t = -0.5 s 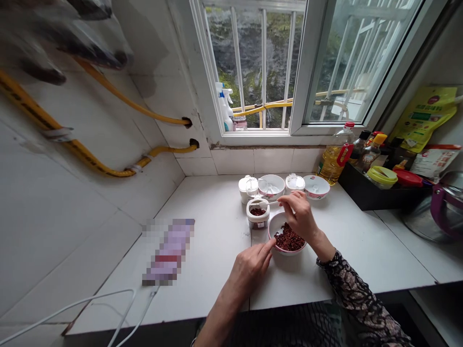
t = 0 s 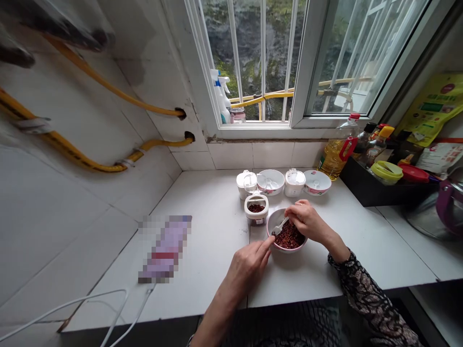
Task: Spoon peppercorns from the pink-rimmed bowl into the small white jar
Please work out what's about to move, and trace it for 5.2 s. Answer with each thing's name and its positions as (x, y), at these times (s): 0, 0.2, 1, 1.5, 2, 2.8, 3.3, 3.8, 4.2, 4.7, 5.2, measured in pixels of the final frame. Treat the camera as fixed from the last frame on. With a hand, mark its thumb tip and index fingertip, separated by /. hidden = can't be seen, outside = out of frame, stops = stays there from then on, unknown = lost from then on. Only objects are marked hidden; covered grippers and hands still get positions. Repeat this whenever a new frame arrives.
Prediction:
small white plastic spoon: (282, 224) (281, 228) (287, 222) (261, 204) (285, 217) (284, 222) (285, 217) (263, 199) (282, 208) (280, 228) (283, 224)
right hand: (290, 213)/(285, 219) (289, 216)/(285, 223) (295, 207)/(293, 213) (278, 205)/(267, 207) (296, 211)/(289, 215) (294, 209)/(292, 215) (294, 206)/(293, 209) (278, 202)/(271, 203) (293, 201)/(289, 205) (289, 217)/(284, 223) (293, 213)/(288, 217)

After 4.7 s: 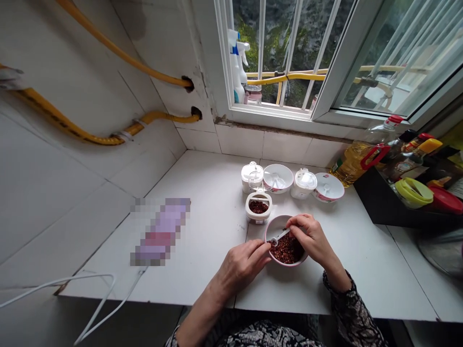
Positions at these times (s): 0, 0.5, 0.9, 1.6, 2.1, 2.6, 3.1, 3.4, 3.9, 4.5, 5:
small white plastic spoon: (281, 235) (284, 231) (284, 231) (284, 230) (273, 206) (288, 225) (286, 228) (287, 228) (273, 204) (288, 227) (284, 234)
right hand: (292, 225)/(286, 231) (297, 222)/(291, 225) (298, 221)/(292, 224) (297, 220)/(293, 224) (291, 215)/(281, 212) (300, 220)/(293, 223) (301, 220)/(295, 223) (301, 218)/(296, 222) (290, 212)/(279, 209) (298, 224)/(289, 227) (301, 225)/(293, 229)

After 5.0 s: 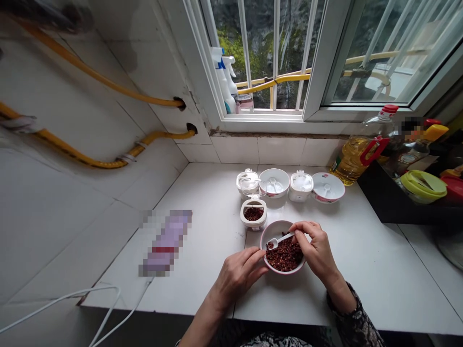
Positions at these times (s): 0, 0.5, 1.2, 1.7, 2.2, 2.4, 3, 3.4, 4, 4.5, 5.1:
small white plastic spoon: (280, 240) (284, 239) (282, 234) (257, 216) (284, 230) (276, 240) (281, 235) (280, 231) (280, 221) (278, 239) (281, 235)
right hand: (297, 229)/(289, 234) (300, 227)/(295, 231) (296, 227)/(295, 228) (275, 222)/(262, 221) (297, 225)/(289, 228) (290, 230)/(282, 236) (296, 224)/(289, 228) (295, 220)/(291, 224) (298, 219)/(289, 220) (291, 227)/(284, 233) (295, 223)/(290, 228)

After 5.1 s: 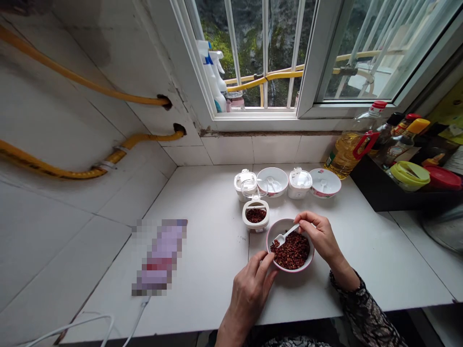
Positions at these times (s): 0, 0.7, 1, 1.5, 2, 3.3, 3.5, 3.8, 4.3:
small white plastic spoon: (287, 233) (276, 216) (265, 213) (289, 224) (282, 238) (265, 216) (281, 215) (289, 231) (285, 236)
right hand: (300, 220)/(295, 225) (293, 211)/(288, 211) (282, 218)/(270, 218) (303, 217)/(297, 218) (295, 229)/(287, 236) (283, 220)/(272, 219) (300, 214)/(292, 214) (301, 224)/(293, 228) (299, 225)/(292, 229)

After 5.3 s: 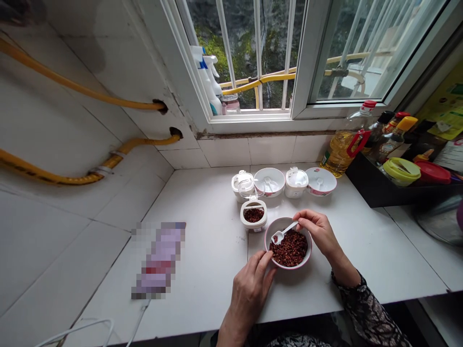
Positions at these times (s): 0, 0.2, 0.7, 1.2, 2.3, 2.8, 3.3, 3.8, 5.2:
small white plastic spoon: (286, 230) (280, 216) (282, 219) (280, 238) (265, 209) (287, 226) (284, 233) (285, 231) (280, 238)
right hand: (297, 218)/(293, 221) (295, 210)/(290, 210) (299, 212)/(290, 215) (291, 225)/(284, 231) (281, 212)/(271, 212) (300, 218)/(293, 222) (297, 222)/(290, 226) (298, 219)/(293, 222) (290, 225)/(283, 232)

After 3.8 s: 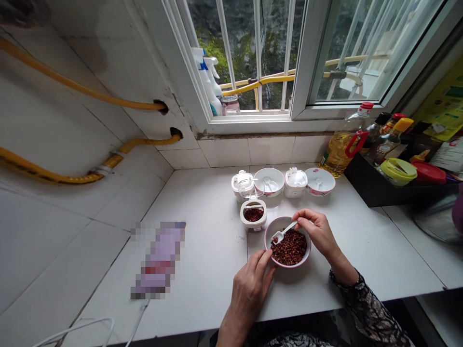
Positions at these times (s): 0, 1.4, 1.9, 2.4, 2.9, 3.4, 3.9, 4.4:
small white plastic spoon: (285, 230) (280, 237) (284, 230) (281, 225) (263, 211) (285, 228) (283, 232) (278, 218)
right hand: (298, 218)/(293, 222) (289, 224)/(283, 231) (297, 217)/(291, 221) (294, 213)/(290, 215) (282, 214)/(269, 215) (294, 219)/(288, 224) (296, 219)/(291, 223) (293, 209)/(290, 211)

